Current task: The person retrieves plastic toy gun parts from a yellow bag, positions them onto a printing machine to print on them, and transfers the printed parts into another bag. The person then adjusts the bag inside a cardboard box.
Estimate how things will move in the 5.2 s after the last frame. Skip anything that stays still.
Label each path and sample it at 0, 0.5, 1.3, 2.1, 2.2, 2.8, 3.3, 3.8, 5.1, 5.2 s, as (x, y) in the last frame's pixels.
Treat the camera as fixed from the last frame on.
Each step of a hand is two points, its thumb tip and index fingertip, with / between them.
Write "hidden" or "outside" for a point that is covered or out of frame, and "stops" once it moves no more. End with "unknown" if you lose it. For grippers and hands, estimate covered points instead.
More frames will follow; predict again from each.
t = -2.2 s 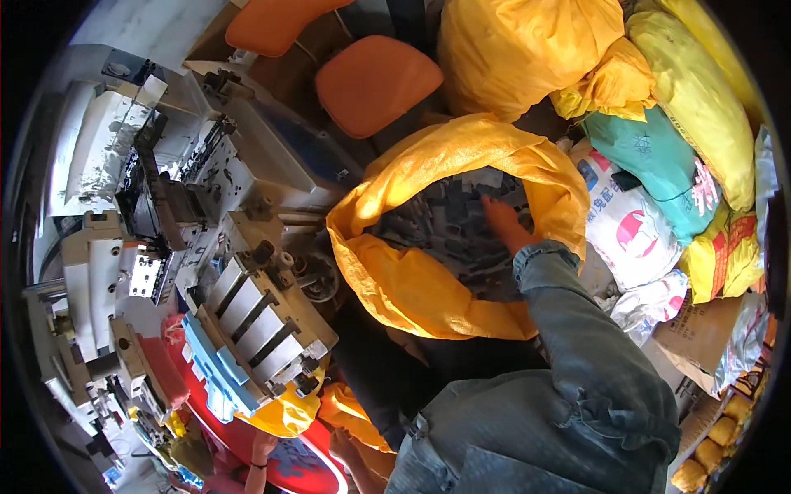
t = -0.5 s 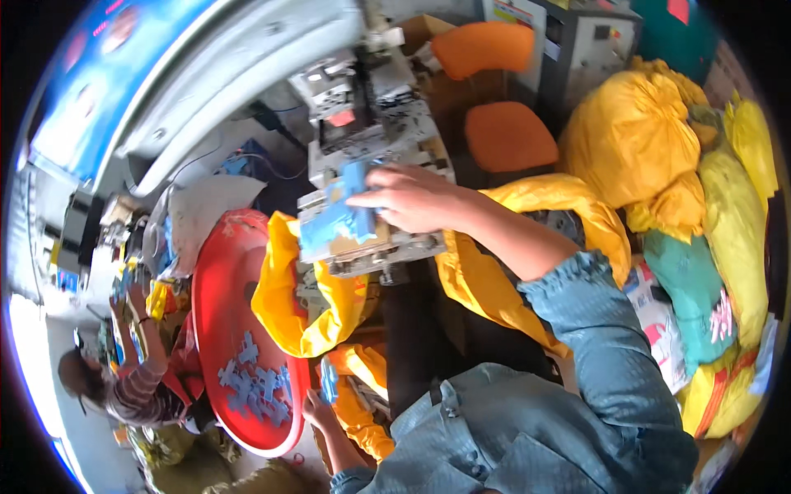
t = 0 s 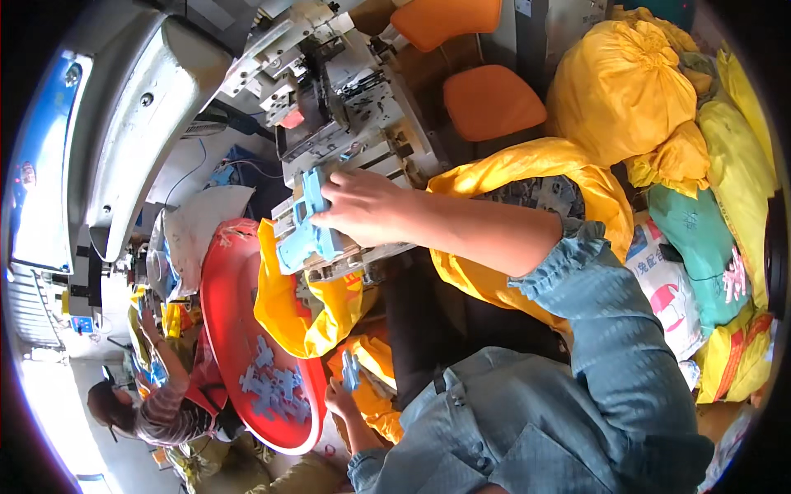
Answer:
light blue toy gun shell: (309, 226) (305, 231) (305, 231) (326, 212) (324, 209) (327, 369) (351, 377) hidden hidden hidden
light blue toy gun shell: hidden hidden hidden (506, 231) (506, 198) (311, 216) (315, 222) stops
light blue toy gun shell: hidden hidden hidden hidden hidden hidden hidden hidden (434, 312) (406, 307)
left hand: (331, 379)/(341, 385) (333, 381)/(340, 387) (344, 385)/(346, 387) (296, 230)/(295, 227) (285, 222)/(287, 223) (309, 384)/(323, 383) (334, 391)/(338, 393) (333, 382)/(340, 385) (418, 297)/(424, 283) (382, 296)/(385, 277)
right hand: (352, 232)/(326, 223) (527, 223)/(527, 217) (534, 207)/(535, 190) (534, 240)/(525, 236) (544, 210)/(524, 203) (361, 211)/(327, 197) (450, 205)/(432, 185) (548, 263)/(546, 256) (476, 314)/(447, 294) (454, 304)/(422, 288)

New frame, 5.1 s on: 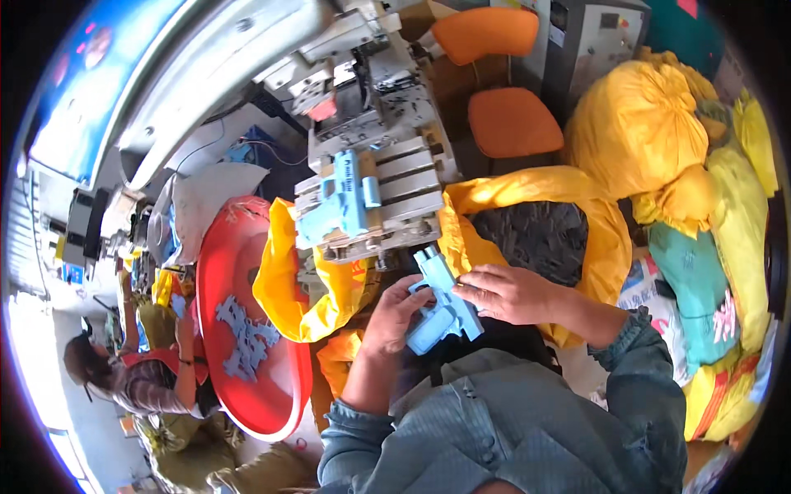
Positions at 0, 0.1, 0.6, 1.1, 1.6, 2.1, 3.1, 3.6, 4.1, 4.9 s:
light blue toy gun shell: (341, 200) (341, 200) (348, 205) (289, 337) hidden hidden hidden hidden hidden hidden
light blue toy gun shell: (442, 305) (418, 294) (373, 162) (339, 202) (340, 200) (340, 200) (340, 200) (305, 202) (326, 363) hidden
light blue toy gun shell: hidden hidden hidden hidden hidden hidden (453, 290) (381, 159) (338, 204) (339, 205)
left hand: (428, 289)/(434, 278) (395, 281)/(399, 265) (325, 213)/(318, 201) (274, 357)/(284, 350) (323, 379)/(318, 381) (333, 372)/(333, 374) (420, 285)/(423, 275) (265, 216)/(274, 219) (297, 369)/(313, 370) (362, 342)/(362, 337)
right hand: (482, 312)/(458, 288) (464, 298)/(438, 277) (435, 177)/(420, 141) (380, 206)/(357, 187) (547, 250)/(544, 248) (567, 266)/(566, 263) (491, 297)/(474, 270) (429, 187)/(418, 160) (384, 204)/(362, 187) (521, 298)/(513, 289)

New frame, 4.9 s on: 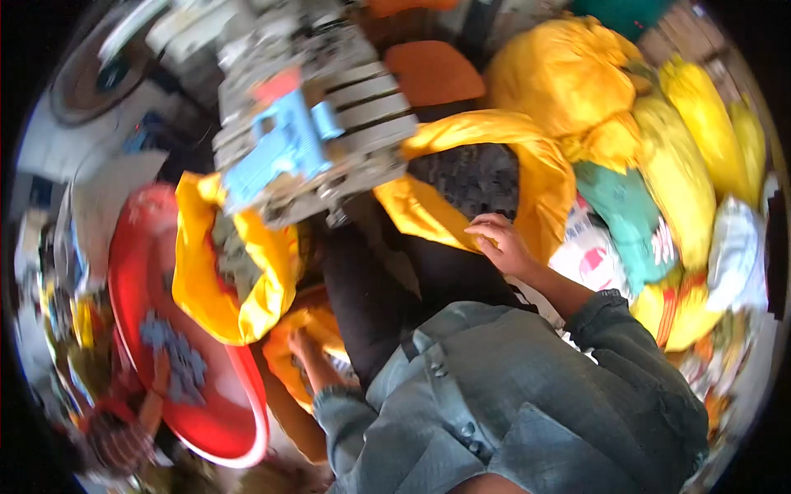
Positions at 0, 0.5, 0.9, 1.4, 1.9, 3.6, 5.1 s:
light blue toy gun shell: (283, 148) (283, 148) (283, 148) (283, 148) (283, 148) (283, 148) (289, 369)
light blue toy gun shell: hidden hidden hidden hidden (466, 199) (471, 180) (277, 145)
large yellow woven bag of dark-looking parts: (476, 185) (460, 184) (477, 187) (485, 171) (460, 174) stops
left hand: (303, 325)/(302, 320) (301, 330)/(284, 324) (367, 269)/(359, 259) (362, 282)/(357, 275) (368, 276)/(363, 266) (261, 236)/(245, 227) (272, 392)/(286, 391)
right hand: (483, 238)/(473, 230) (529, 161)/(540, 155) (543, 172)/(535, 175) (538, 144)/(541, 133) (478, 199)/(479, 193) (518, 200)/(483, 180) (339, 146)/(308, 117)

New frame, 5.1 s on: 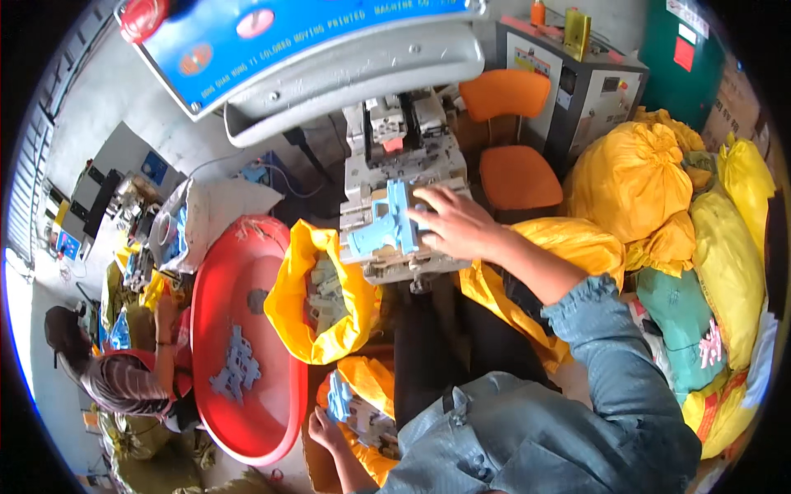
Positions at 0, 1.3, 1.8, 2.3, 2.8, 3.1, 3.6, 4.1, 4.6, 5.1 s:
light blue toy gun shell: (339, 396) (376, 435) hidden hidden hidden hidden hidden hidden hidden hidden
orange-yellow woven bag with rolled rim: hidden (385, 419) (383, 422) (378, 450) (371, 446) (378, 435) (391, 445) stops
left hand: (315, 408)/(327, 414) (345, 451)/(331, 457) (376, 451)/(377, 449) outside (325, 480)/(308, 479) (388, 424)/(370, 406) (467, 487)/outside (457, 480)/(443, 489) outside outside

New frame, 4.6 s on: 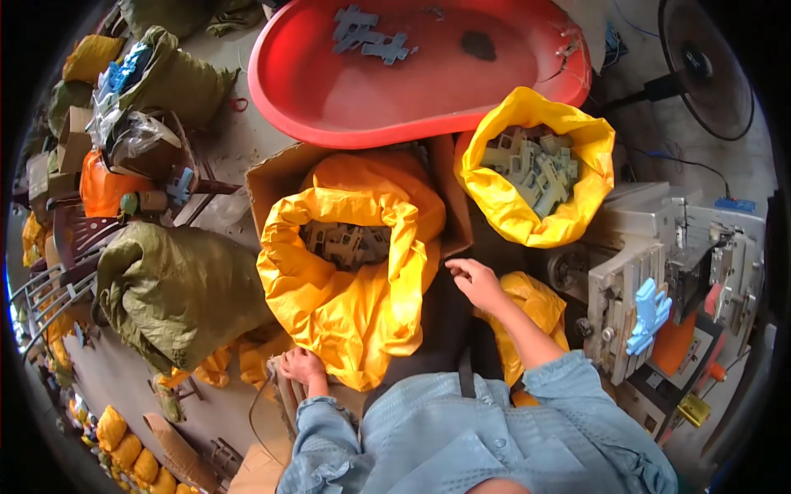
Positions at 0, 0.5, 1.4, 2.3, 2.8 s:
light blue toy gun shell: hidden hidden hidden (416, 176) (331, 266)
left hand: (302, 349)/(299, 350) (311, 355)/(302, 359) (313, 363)/(297, 363) (313, 352)/(309, 352) (297, 332)/(285, 329)
right hand: (458, 278)/(450, 265) (416, 163)/(416, 150) (413, 146)/(412, 144) (435, 181)/(431, 174) (399, 232)/(394, 186)

